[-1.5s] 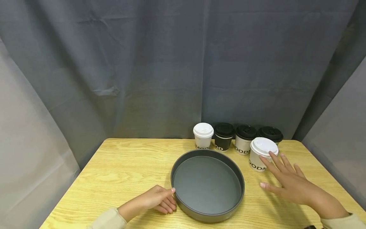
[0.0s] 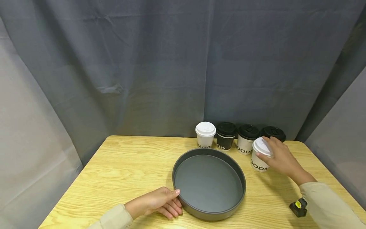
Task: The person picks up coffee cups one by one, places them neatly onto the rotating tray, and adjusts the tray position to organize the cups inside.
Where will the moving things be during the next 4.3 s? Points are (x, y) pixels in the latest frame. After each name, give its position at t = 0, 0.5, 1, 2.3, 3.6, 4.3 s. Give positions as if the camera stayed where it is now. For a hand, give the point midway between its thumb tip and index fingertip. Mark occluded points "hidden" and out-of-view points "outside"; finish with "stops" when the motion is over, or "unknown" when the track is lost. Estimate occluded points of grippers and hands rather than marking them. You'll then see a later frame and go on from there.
white cup with white lid: (262, 155) (263, 155) (263, 155) (212, 186) (212, 192) (213, 192)
left hand: (185, 196) (185, 196) (185, 196) (186, 196) (186, 197) (192, 204)
right hand: (263, 145) (263, 144) (264, 145) (212, 181) (211, 189) (246, 168)

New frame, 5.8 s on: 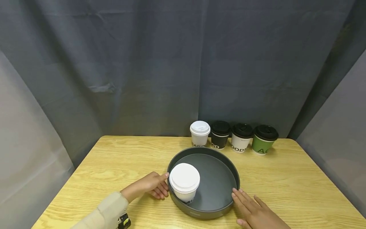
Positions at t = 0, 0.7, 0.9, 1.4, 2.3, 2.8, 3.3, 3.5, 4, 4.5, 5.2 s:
white cup with white lid: (185, 182) (185, 182) (185, 181) (182, 178) (179, 173) stops
left hand: (174, 180) (184, 205) (188, 206) (183, 200) (177, 190) stops
right hand: (236, 204) (240, 174) (239, 174) (239, 181) (239, 191) (246, 175) (254, 152) (258, 145) (262, 130) stops

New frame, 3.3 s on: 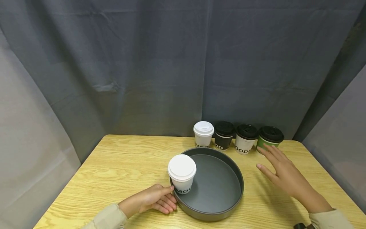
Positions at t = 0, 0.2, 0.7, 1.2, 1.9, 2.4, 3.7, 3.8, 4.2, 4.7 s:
green cup with black lid: (270, 140) (270, 140) (268, 141) (266, 141) (266, 141) (267, 141) (256, 156) (251, 158) (225, 170) (207, 188)
right hand: (259, 154) (263, 146) (268, 132) (268, 131) (270, 130) (272, 130) (258, 149) (252, 152) (226, 164) (208, 182)

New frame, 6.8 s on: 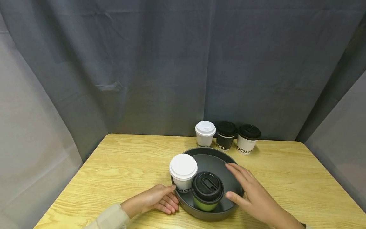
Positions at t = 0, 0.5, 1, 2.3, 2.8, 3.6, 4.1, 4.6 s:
white cup with white lid: (183, 172) (183, 172) (183, 170) (187, 155) (187, 155) (192, 151) stops
green cup with black lid: (207, 191) (207, 191) (205, 190) (188, 181) (188, 181) (184, 174) stops
left hand: (182, 193) (191, 204) (189, 201) (181, 193) (190, 205) (182, 193) (184, 196) (184, 196)
right hand: (229, 176) (242, 175) (242, 181) (243, 185) (245, 181) (244, 196) (243, 197) (241, 192)

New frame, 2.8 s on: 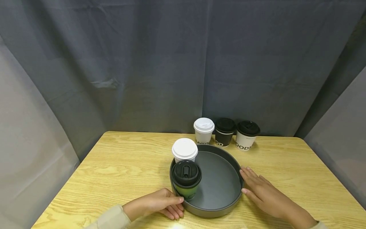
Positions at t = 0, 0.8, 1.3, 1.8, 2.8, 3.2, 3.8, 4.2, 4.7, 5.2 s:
white cup with white lid: (185, 153) (191, 149) stops
green cup with black lid: (186, 179) (182, 171) stops
white cup with black lid: (246, 135) (246, 135) (246, 135) (246, 135) (246, 135) (245, 136) (245, 136) (245, 136) (247, 136) (247, 145)
left hand: (188, 203) (181, 191) (182, 194) stops
right hand: (243, 178) (242, 193) (242, 194) (240, 189) (250, 132) (247, 125) (246, 127) (246, 127) (248, 127) (248, 137)

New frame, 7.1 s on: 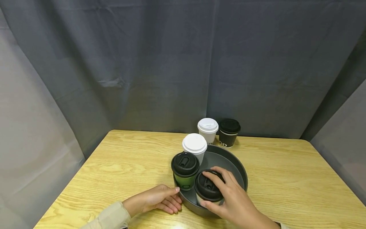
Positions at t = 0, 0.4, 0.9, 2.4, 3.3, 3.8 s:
white cup with white lid: (195, 148) (195, 148) (195, 148) (204, 148) stops
green cup with black lid: (185, 170) (185, 170) (185, 170) (185, 159) stops
white cup with black lid: (209, 189) (209, 189) (210, 189) (197, 184) stops
left hand: (185, 194) (185, 194) (187, 197) (183, 188) (194, 206) (194, 206)
right hand: (206, 185) (206, 185) (220, 180) (232, 207) (249, 178) (248, 179)

